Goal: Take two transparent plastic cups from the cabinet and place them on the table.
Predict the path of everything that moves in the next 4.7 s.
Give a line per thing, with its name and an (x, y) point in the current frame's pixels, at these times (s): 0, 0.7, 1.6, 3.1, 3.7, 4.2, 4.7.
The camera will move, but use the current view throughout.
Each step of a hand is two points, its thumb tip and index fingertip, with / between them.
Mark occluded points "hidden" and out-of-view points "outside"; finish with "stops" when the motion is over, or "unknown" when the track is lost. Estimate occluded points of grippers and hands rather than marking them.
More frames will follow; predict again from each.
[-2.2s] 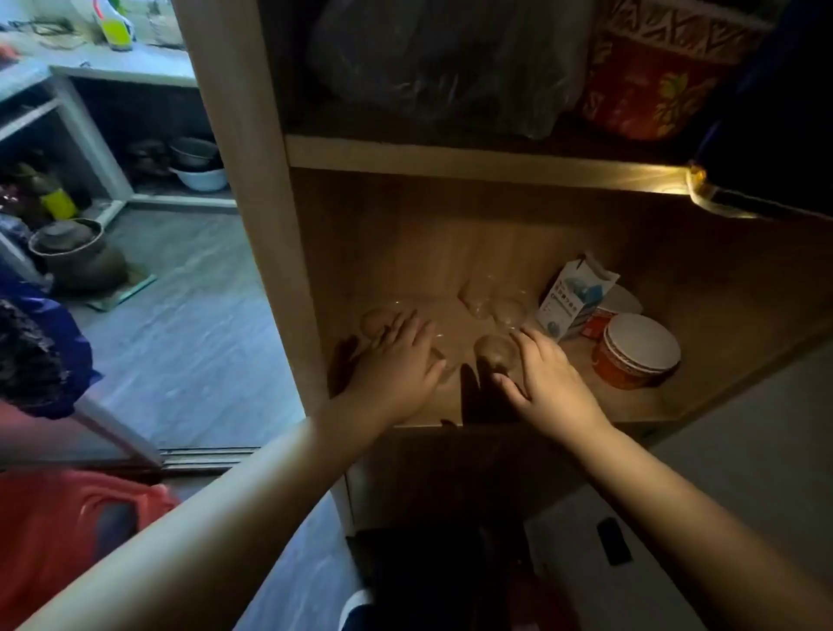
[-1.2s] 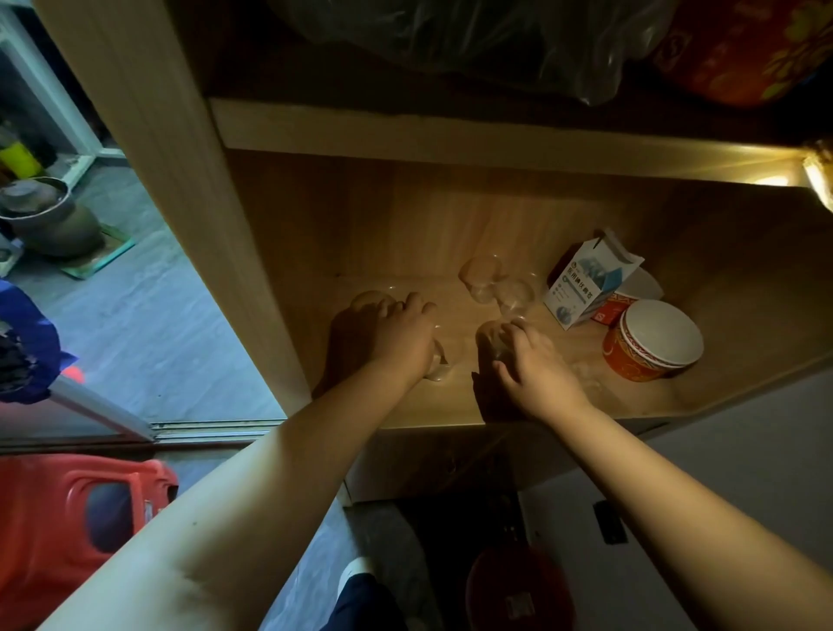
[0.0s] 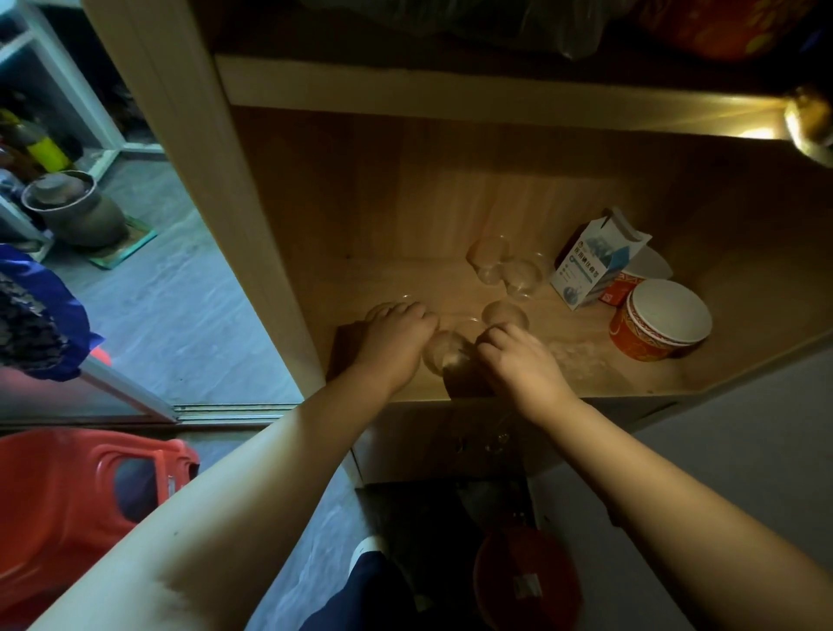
transparent plastic cup: (406, 315) (377, 409) outside hidden hidden hidden hidden
transparent plastic cup: (462, 343) (458, 400) outside hidden hidden hidden outside
left hand: (420, 335)/(438, 328) (363, 451)/(397, 441) unknown
right hand: (489, 381)/(481, 360) (482, 434)/(471, 419) outside unknown

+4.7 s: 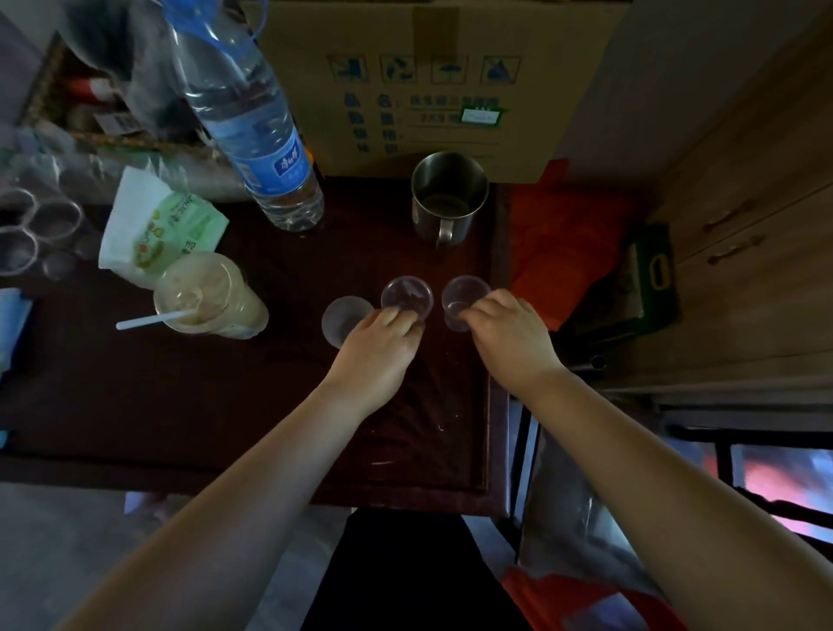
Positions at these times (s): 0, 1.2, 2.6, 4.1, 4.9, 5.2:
right hand: (484, 334)/(468, 319) (460, 338)/(459, 312) unknown

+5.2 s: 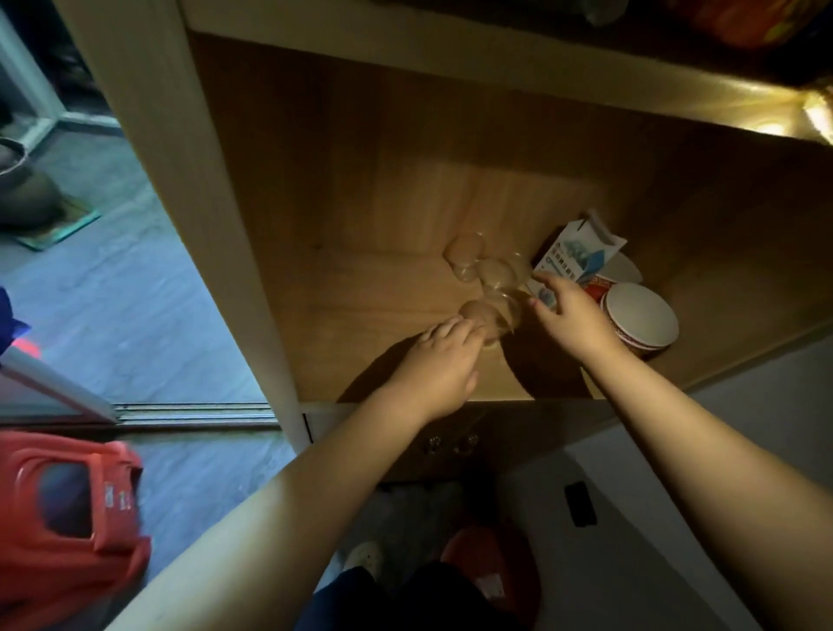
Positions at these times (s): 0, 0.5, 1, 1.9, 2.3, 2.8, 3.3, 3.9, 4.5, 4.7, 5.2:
transparent plastic cup: (495, 316) (498, 313) (495, 310) (432, 299) (348, 384) outside hidden hidden hidden hidden hidden
transparent plastic cup: (504, 273) (499, 271) (504, 275) (492, 296) (455, 362) outside hidden hidden hidden hidden hidden
left hand: (476, 365)/(487, 317) (499, 343)/(513, 302) (496, 332)/(514, 313) (446, 320)/(461, 303) (389, 443)/(393, 417) outside unknown
right hand: (528, 299)/(532, 269) (520, 287)/(510, 269) (513, 291)/(507, 282) (527, 325)/(517, 302) (494, 403)/(479, 388) outside unknown

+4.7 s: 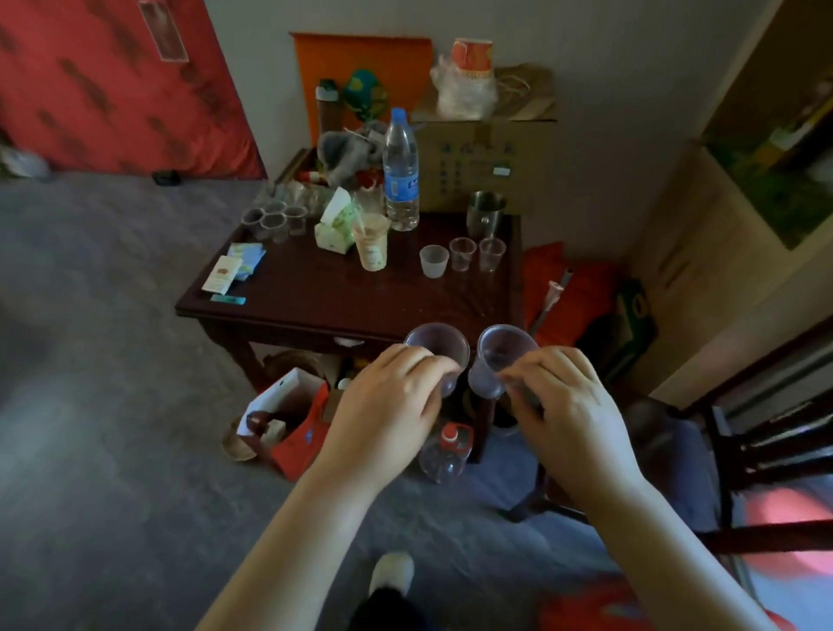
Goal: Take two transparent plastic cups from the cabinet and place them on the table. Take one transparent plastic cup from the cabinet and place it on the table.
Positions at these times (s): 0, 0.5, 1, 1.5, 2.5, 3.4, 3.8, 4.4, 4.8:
transparent plastic cup: (436, 354) (454, 245) (456, 256) (461, 257) hidden hidden hidden hidden hidden
transparent plastic cup: (500, 359) (489, 248) (484, 252) (485, 261) (488, 229) hidden hidden hidden hidden
left hand: (432, 383)/(451, 367) (450, 265)/(462, 252) (456, 265)/(461, 264) (458, 272)/(467, 266) (489, 231)/(485, 216) unknown
right hand: (514, 387)/(507, 374) (498, 266)/(492, 260) (493, 267)/(485, 262) (493, 277)/(486, 272) (508, 236)/(519, 227) unknown

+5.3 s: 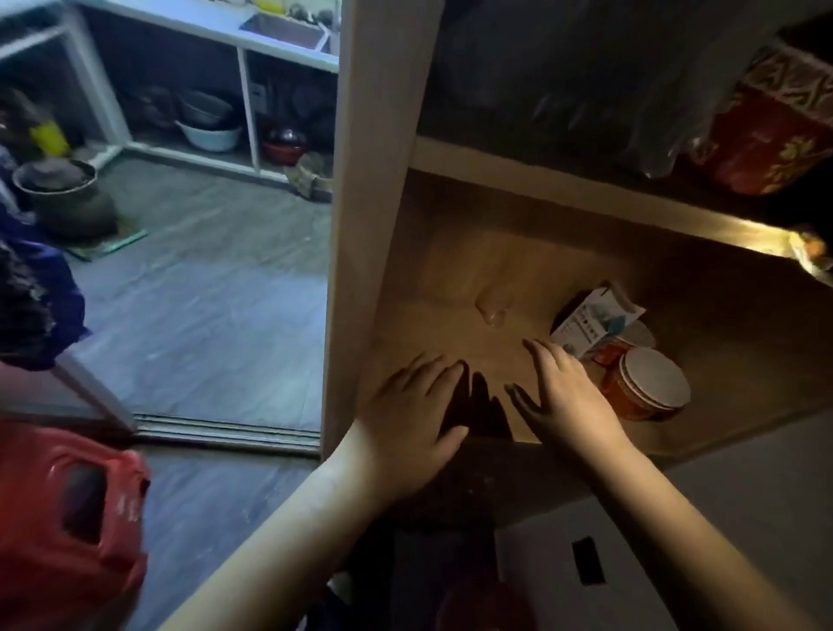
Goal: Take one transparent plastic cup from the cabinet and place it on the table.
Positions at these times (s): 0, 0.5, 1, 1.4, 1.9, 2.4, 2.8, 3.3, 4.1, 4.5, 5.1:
transparent plastic cup: (493, 306) (493, 306) (493, 306) (503, 302) (507, 310) (518, 334) (534, 360) (436, 428) hidden hidden hidden
left hand: (470, 414)/(465, 348) (486, 362)/(489, 313) (483, 334)/(494, 295) (499, 314)/(509, 289) (505, 315)/(507, 313) (514, 342)/(520, 341) (536, 379)/(539, 374) (440, 479)/(440, 464) unknown
right hand: (502, 382)/(525, 330) (514, 349)/(522, 314) (527, 339)/(526, 303) (527, 344)/(522, 303) (525, 347)/(530, 306) (530, 356)/(535, 319) (551, 390)/(546, 344) (463, 479)/(442, 418) unknown

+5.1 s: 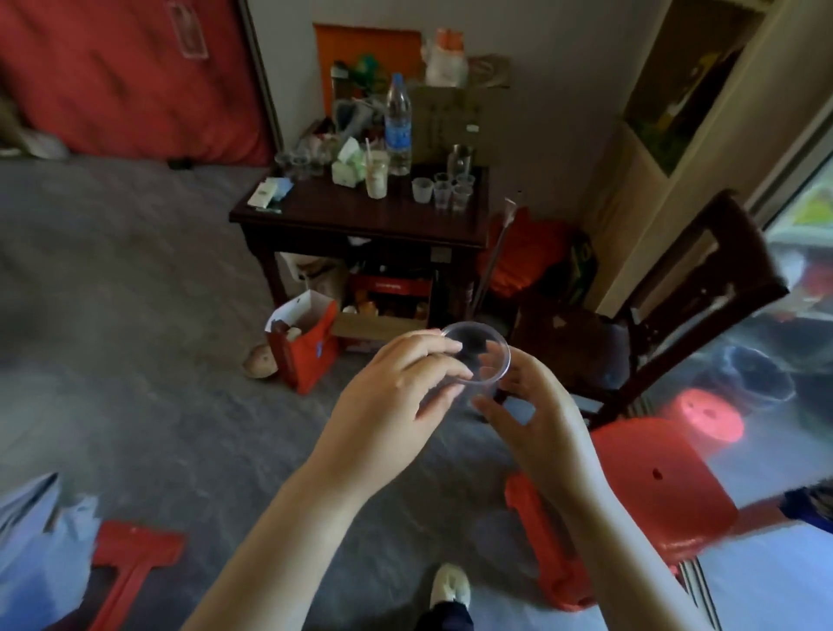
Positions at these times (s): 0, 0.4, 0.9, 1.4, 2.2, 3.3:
transparent plastic cup: (474, 358) (453, 209) (428, 170) (453, 164) (456, 192) (454, 190)
left hand: (456, 385)/(465, 373) (444, 223)/(448, 221) (421, 184)/(425, 182) (446, 175)/(450, 172) (450, 202)/(453, 201) (448, 198)/(450, 192)
right hand: (470, 393)/(484, 341) (455, 249)/(460, 203) (430, 199)/(433, 164) (455, 184)/(458, 168) (460, 203)/(457, 196) (465, 201)/(470, 195)

